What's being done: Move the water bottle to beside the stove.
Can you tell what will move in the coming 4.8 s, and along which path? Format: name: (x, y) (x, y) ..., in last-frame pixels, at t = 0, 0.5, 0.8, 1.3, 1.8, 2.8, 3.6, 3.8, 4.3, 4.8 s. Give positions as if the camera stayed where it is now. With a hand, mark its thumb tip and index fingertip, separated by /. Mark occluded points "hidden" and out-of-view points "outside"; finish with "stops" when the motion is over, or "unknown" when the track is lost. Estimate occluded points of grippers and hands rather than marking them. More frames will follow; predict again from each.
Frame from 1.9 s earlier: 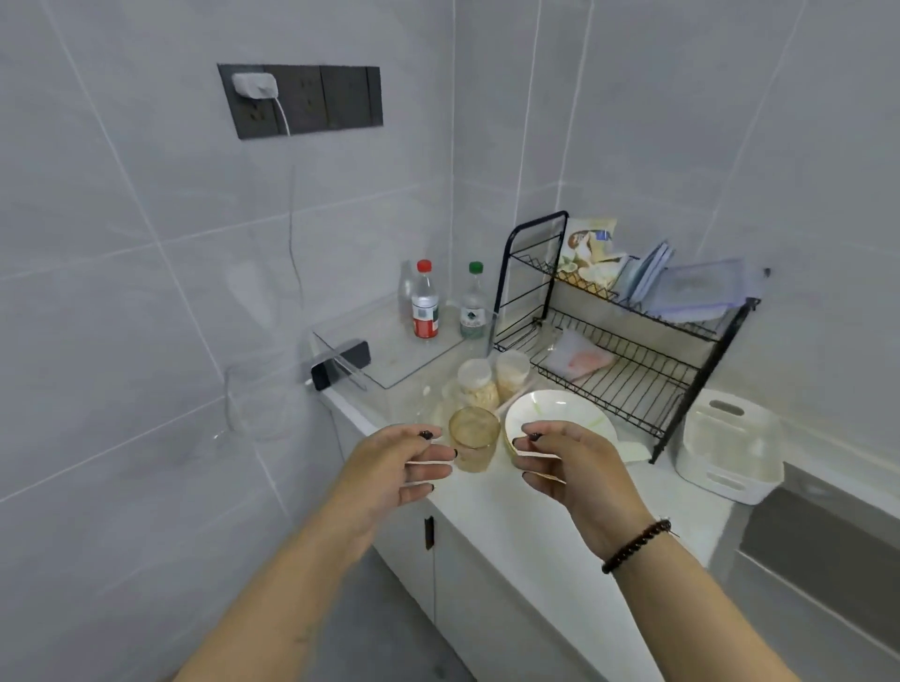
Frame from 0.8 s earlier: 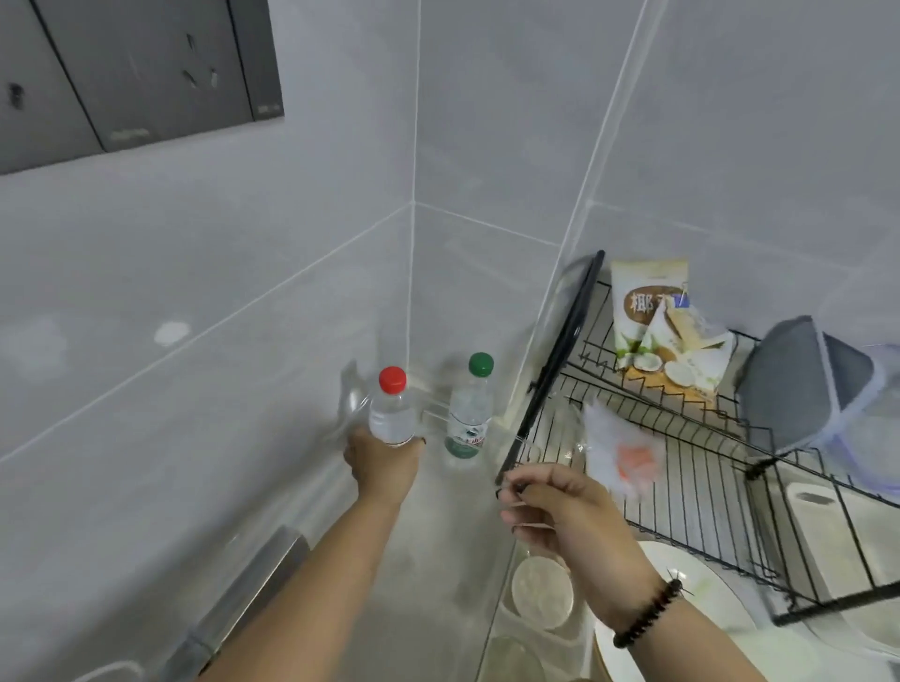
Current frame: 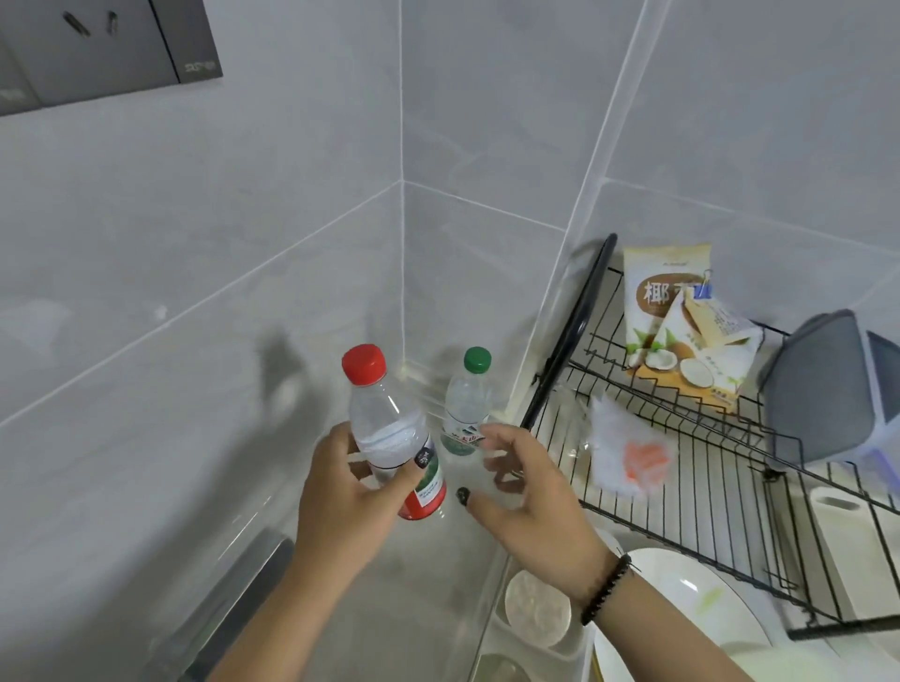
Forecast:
red-capped water bottle: (395, 436) (523, 476) (587, 484) (602, 478) (616, 492) outside hidden hidden hidden hidden
green-capped water bottle: (467, 402) (467, 402) (467, 402) (473, 405) (475, 370) (698, 635) outside outside hidden hidden
left hand: (430, 460)/(390, 426) (500, 431)/(500, 432) (486, 383)/(459, 344) (500, 374)/(493, 370) (479, 321)/(479, 317) (701, 497)/(716, 527) outside outside unknown
right hand: (462, 496)/(473, 435) (477, 544)/(506, 475) (529, 551)/(561, 488) (546, 557)/(569, 489) (553, 567)/(583, 491) outside outside outside unknown

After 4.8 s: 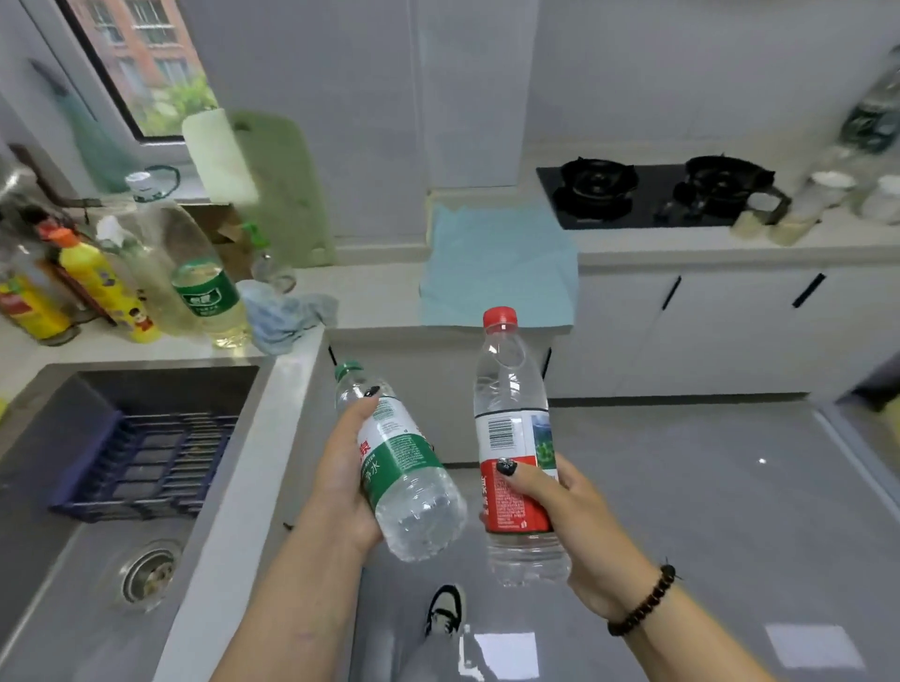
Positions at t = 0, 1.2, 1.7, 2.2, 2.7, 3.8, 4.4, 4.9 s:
red-capped water bottle: (515, 450) (838, 236) outside outside outside outside outside outside
green-capped water bottle: (397, 463) (749, 211) (830, 172) outside outside outside stops
left hand: (394, 399)/(404, 417) (797, 183)/(766, 182) (881, 138)/(845, 146) outside outside outside outside (886, 124)/(894, 141)
right hand: (500, 475)/(496, 451) (833, 221)/(823, 228) outside/(899, 190) outside outside outside outside outside

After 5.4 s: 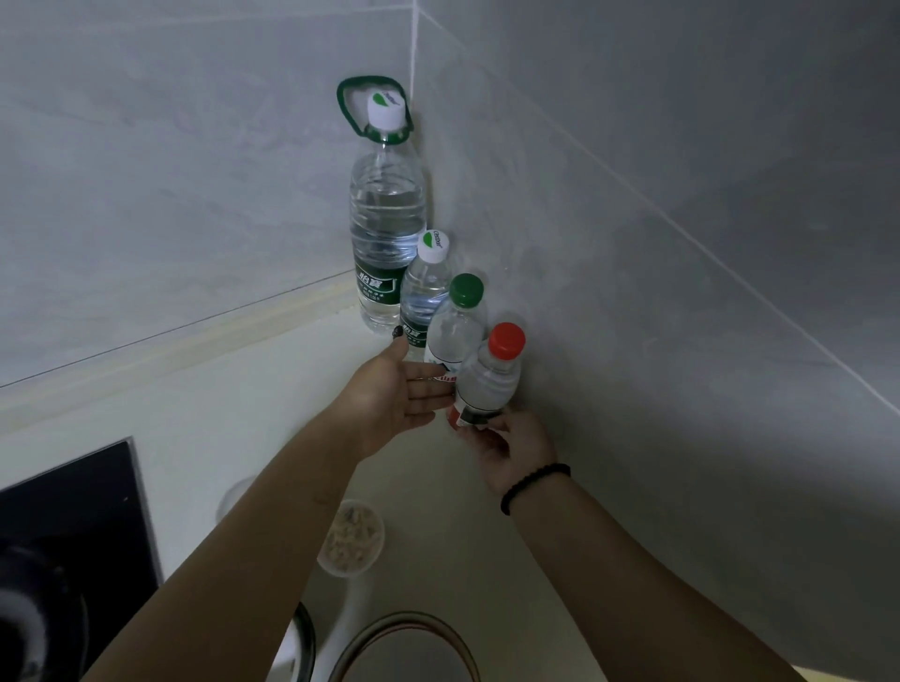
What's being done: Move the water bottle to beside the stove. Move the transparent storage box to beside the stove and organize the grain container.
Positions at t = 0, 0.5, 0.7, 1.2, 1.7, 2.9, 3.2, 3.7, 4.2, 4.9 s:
left hand: (406, 338)/(447, 374) (386, 374)/(422, 387) (376, 410)/(413, 416) outside unknown
right hand: (479, 433)/(474, 400) (508, 443)/(498, 437) (517, 440)/(512, 444) outside unknown

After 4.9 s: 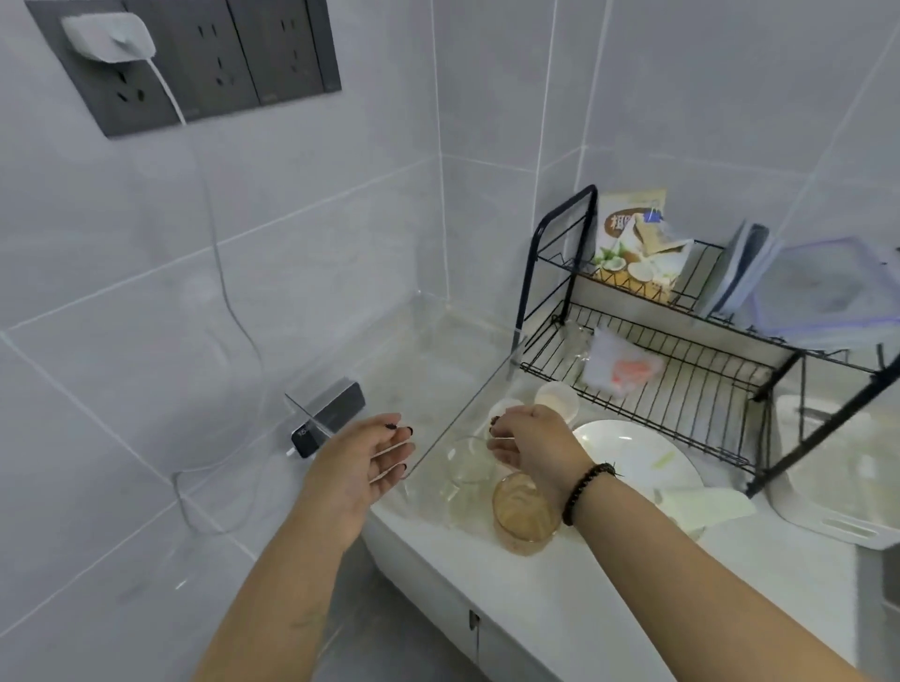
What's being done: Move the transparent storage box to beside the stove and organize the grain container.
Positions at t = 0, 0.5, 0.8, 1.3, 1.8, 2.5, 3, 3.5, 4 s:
transparent storage box: (408, 401) (408, 401) (412, 398) (397, 396) (400, 390) (425, 381) (493, 426) (586, 508) (717, 653)
left hand: (388, 432)/(402, 418) (346, 383)/(347, 374) (314, 394)/(318, 382) (288, 387)/(282, 399) (269, 357)/(289, 370) (304, 348)/(295, 340) (364, 396)/(351, 383) (445, 475)/(426, 445) (576, 515)/(557, 485)
right hand: (495, 428)/(499, 422) (459, 399)/(482, 388) (474, 398)/(489, 386) (470, 383)/(485, 367) (474, 379)/(493, 359) (510, 374)/(525, 370) (633, 445)/(664, 406) (797, 604)/(830, 540) outside

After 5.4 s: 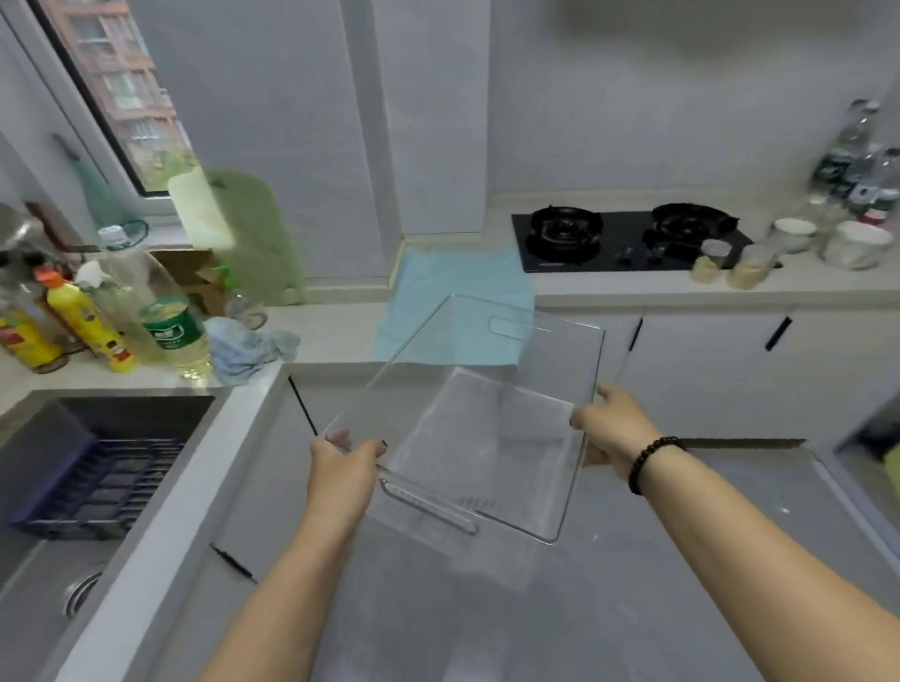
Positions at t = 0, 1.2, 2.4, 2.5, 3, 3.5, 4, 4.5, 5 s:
transparent storage box: (471, 429) (716, 260) (845, 140) (831, 148) (793, 153) (776, 150) (741, 167) (728, 158) (752, 152)
small clear grain container: hidden (789, 144) hidden hidden hidden (783, 213) (741, 206) (760, 234) (755, 246)
left hand: (377, 440)/(350, 427) (651, 241)/(653, 243) (788, 146)/(798, 138) (780, 145)/(786, 139) (759, 146)/(765, 145) (756, 144)/(764, 144) (743, 163)/(727, 159) (730, 153)/(714, 154) (737, 150)/(744, 147)
right hand: (581, 421)/(567, 398) (799, 259)/(811, 234) outside outside (830, 194)/(827, 181) (790, 196)/(775, 194) (761, 194)/(738, 178) (784, 215)/(753, 195) (786, 200)/(773, 192)

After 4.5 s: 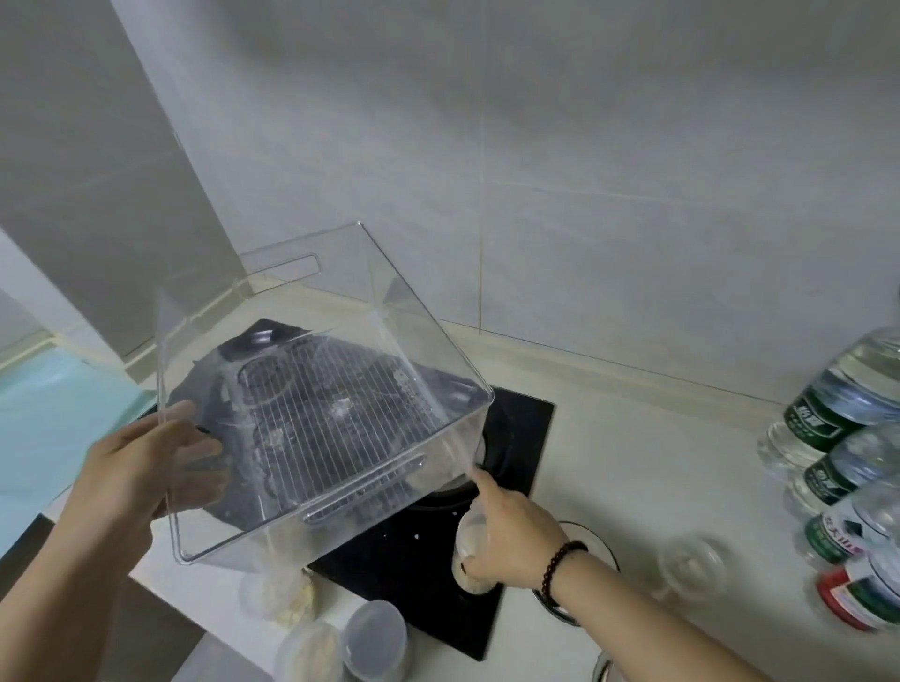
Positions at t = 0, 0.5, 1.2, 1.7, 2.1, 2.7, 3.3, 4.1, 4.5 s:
transparent storage box: (316, 401) (333, 420) (483, 400) (660, 413) (710, 441) (726, 444) (711, 464) stops
small clear grain container: (689, 574) (689, 574) (740, 614) outside outside outside outside outside outside
left hand: (196, 429)/(206, 406) (224, 422)/(233, 423) (378, 387)/(391, 384) (554, 389)/(561, 393) (607, 403)/(612, 410) (629, 412)/(635, 418) (622, 437)/(634, 421) (614, 431)/(629, 440) (624, 432)/(593, 414)
right hand: (474, 562)/(467, 465) (538, 506)/(540, 466) (724, 616)/(739, 572) outside/(849, 652) outside outside outside/(827, 667) outside/(815, 651) outside

